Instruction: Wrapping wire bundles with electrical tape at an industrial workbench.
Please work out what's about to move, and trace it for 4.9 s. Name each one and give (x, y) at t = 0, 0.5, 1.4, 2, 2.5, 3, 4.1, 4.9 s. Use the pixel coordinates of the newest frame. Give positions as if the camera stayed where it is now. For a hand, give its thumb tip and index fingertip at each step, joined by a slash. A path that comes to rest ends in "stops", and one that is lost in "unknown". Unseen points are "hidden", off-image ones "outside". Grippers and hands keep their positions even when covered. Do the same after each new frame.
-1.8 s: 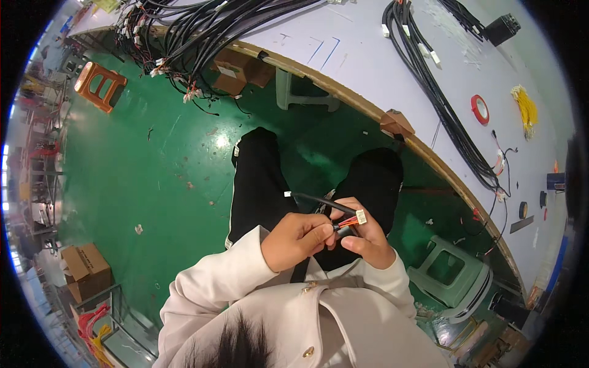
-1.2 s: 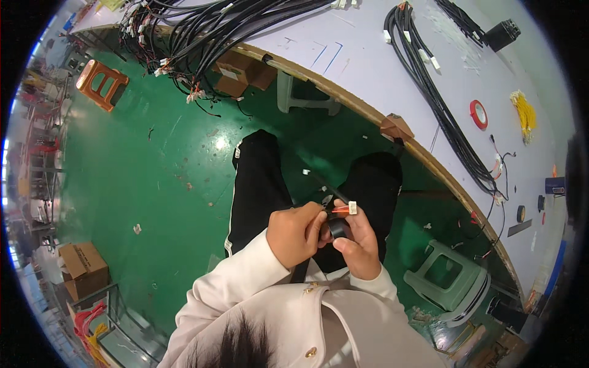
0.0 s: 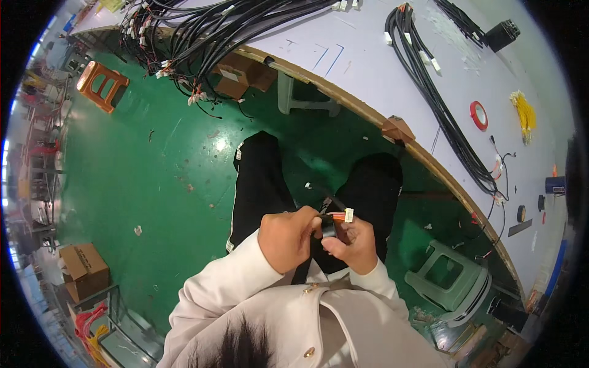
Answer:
black wire bundle with white connector: (327, 216) (320, 214) (289, 184) (300, 169) (333, 184) (350, 204) (363, 207) (361, 210)
black tape roll: (329, 229) (321, 198) (364, 125) (386, 82) (402, 80) stops
left hand: (314, 223)/(314, 226) (317, 223)/(314, 232) (275, 191)/(279, 197) (295, 169)/(307, 184) (327, 185)/(340, 193) (294, 185)/(293, 187) (353, 218)/(355, 219) (354, 216)/(352, 223)
right hand: (321, 243)/(322, 221) (339, 248)/(330, 260) (327, 261)/(324, 264) (383, 79)/(393, 76) (340, 174)/(334, 165) (382, 180)/(358, 182) (405, 200)/(375, 179) (370, 214)/(368, 208)

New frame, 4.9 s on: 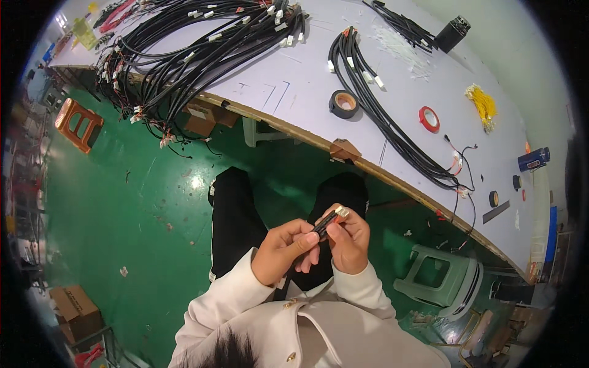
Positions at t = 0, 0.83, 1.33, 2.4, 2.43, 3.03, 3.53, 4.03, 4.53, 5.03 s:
black wire bundle with white connector: (322, 226) (319, 228) (322, 227) (322, 196) (321, 195) (310, 230) (322, 246) (316, 247) (315, 248) (313, 237)
red tape roll: (429, 119) (429, 119) (429, 119) (432, 120) (433, 117) (327, 231) (315, 236) (311, 239) (307, 232) (310, 243)
left hand: (315, 233)/(316, 240) (310, 236)/(312, 244) (315, 236)/(322, 227) (314, 209)/(316, 211) (313, 210)/(315, 212) (304, 243)/(306, 245) (311, 255)/(314, 262) (306, 254)/(306, 257) (305, 257)/(305, 250) (298, 248)/(298, 238)
right hand: (331, 229)/(328, 224) (337, 219)/(330, 202) (340, 217)/(329, 211) (430, 129)/(426, 106) (432, 127)/(428, 105) (329, 233)/(312, 233) (319, 243)/(306, 221) (317, 262)/(306, 235) (316, 263)/(309, 243) (307, 260)/(303, 225)

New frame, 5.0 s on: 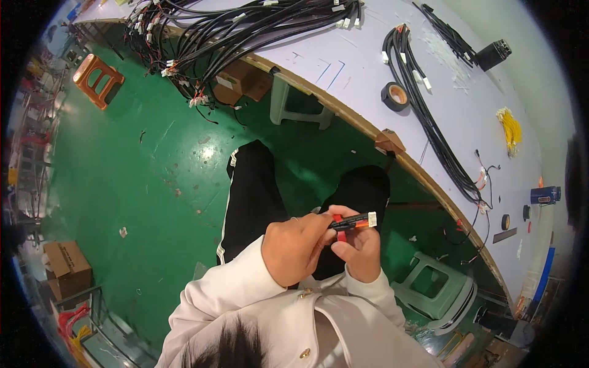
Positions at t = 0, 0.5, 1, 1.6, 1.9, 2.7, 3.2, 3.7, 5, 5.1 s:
black wire bundle with white connector: (344, 224) (322, 209) (328, 225) (334, 229) (339, 236) (323, 205) (315, 185) (248, 140) (301, 158) (310, 161)
red tape roll: (340, 230) (338, 220) (341, 211) (329, 194) (325, 217) (319, 226) (357, 211) (401, 191) (463, 124) (463, 124)
left hand: (327, 234)/(330, 223) (312, 220)/(317, 209) (317, 230)/(319, 223) (315, 239)/(318, 231) (314, 240)/(319, 231) (313, 215)/(314, 213) (303, 195)/(305, 194) (245, 152)/(253, 150) (282, 171)/(307, 159) (290, 174)/(315, 152)
right hand: (335, 247)/(334, 210) (344, 254)/(328, 224) (340, 229)/(343, 220) (329, 221)/(334, 207) (330, 226)/(333, 224) (319, 220)/(311, 199) (310, 201)/(311, 192) (396, 209)/(400, 202) unknown

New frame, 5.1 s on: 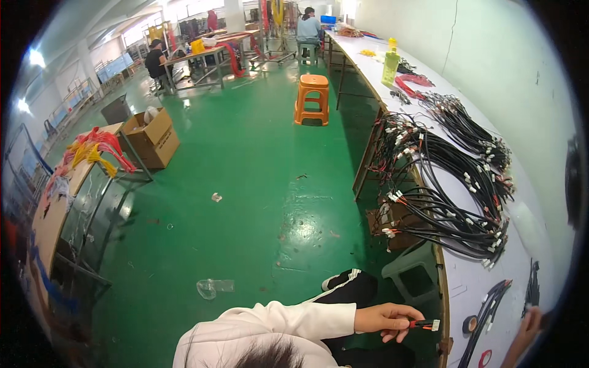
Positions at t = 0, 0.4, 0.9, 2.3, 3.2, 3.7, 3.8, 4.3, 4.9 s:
black wire bundle with white connector: (419, 324) (410, 327) (413, 334) (397, 325) (406, 323) (406, 332) (402, 330) (399, 332) (398, 339)
white zip tie: hidden (404, 325) (408, 329) (387, 329) (402, 318) (398, 326) (397, 328) (392, 336) (396, 330)
left hand: (409, 322)/(422, 322) (401, 328)/(412, 328) (400, 334)/(412, 331) (387, 324)/(392, 323) (397, 323)/(404, 320) (396, 330)/(402, 328) (393, 328)/(398, 325) (388, 334)/(396, 326) (384, 338)/(394, 332)

